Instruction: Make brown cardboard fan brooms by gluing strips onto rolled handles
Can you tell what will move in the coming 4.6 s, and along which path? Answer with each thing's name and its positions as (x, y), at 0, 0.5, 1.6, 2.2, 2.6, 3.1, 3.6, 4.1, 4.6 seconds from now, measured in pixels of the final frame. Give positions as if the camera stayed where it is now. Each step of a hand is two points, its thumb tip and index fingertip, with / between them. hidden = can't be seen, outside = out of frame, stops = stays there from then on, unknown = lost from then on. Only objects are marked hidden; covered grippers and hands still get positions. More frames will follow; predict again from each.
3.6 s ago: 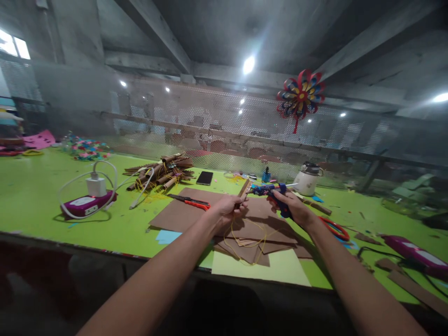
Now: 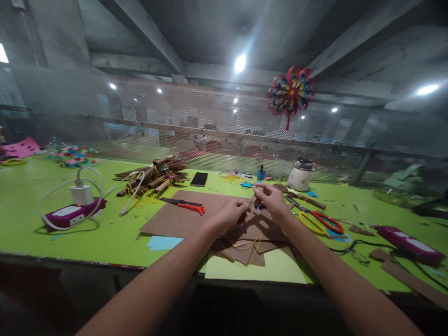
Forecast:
rolled cardboard broom handle with yellow string: (251, 203) (252, 204) (249, 205) (249, 208) (251, 209) (248, 210) (237, 198) (232, 195) (231, 195)
left hand: (251, 205)/(251, 214) (252, 207)/(252, 215) (252, 203)/(250, 212) (251, 203)/(258, 215) (251, 209)/(252, 212) (253, 209)/(249, 211) (238, 197)/(238, 200) (234, 193)/(232, 196) unknown
right hand: (254, 190)/(254, 186) (257, 190)/(256, 188) (255, 190)/(256, 183) (255, 193)/(253, 189) (254, 189)/(252, 190) (247, 195)/(247, 191) (243, 199)/(243, 195) (252, 195)/(251, 192) unknown

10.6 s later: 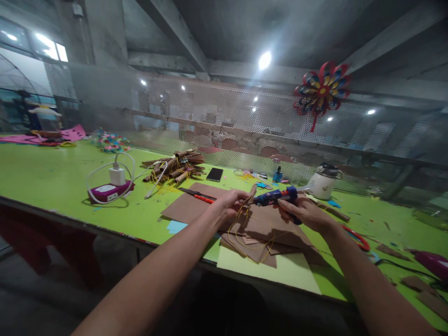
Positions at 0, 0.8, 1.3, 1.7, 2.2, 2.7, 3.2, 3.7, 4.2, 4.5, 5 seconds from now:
right hand: (280, 203)/(284, 219) (281, 200)/(281, 213) (283, 198)/(280, 208) (281, 202)/(286, 218) (279, 205)/(287, 222) (281, 205)/(286, 221) (281, 202)/(286, 218) (280, 206)/(285, 222) (284, 197)/(282, 208) (283, 197)/(280, 207) (280, 202)/(278, 214)

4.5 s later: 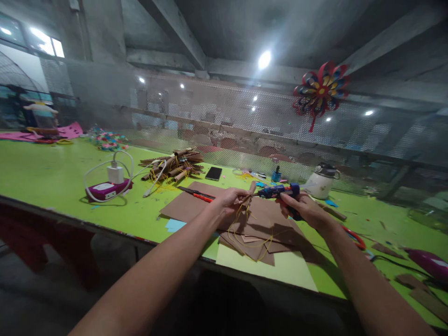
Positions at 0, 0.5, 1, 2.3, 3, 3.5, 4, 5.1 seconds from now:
blue hot glue gun: (282, 191) (278, 196) (289, 187) (284, 215) stops
left hand: (250, 194)/(247, 196) (250, 193)/(249, 195) (248, 190)/(246, 193) (248, 189)/(247, 193) (249, 185)/(246, 190) (251, 190)/(251, 194) (254, 188)/(252, 191) (245, 185)/(245, 190)
right hand: (282, 196)/(278, 206) (279, 201)/(276, 213) (289, 191)/(284, 203) (247, 204)/(250, 190) (250, 196)/(250, 191) (251, 196)/(250, 192) (256, 192)/(254, 190) (248, 202)/(247, 189)

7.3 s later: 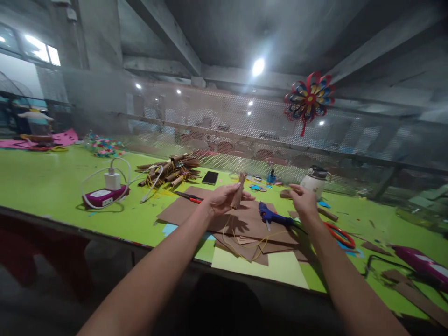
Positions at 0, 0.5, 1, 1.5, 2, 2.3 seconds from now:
rolled cardboard broom handle with yellow string: (238, 192) (230, 185) (231, 183) (233, 183) (231, 185) (232, 187)
left hand: (241, 187)/(244, 190) (231, 179)/(238, 180) (229, 175)/(236, 174) (231, 173)/(235, 175) (228, 177)/(235, 175) (232, 179)/(241, 179)
right hand: (288, 193)/(287, 186) (274, 191)/(276, 197) (251, 205)/(247, 200) (227, 200)/(229, 206) (239, 197)/(242, 206) (234, 199)/(236, 212)

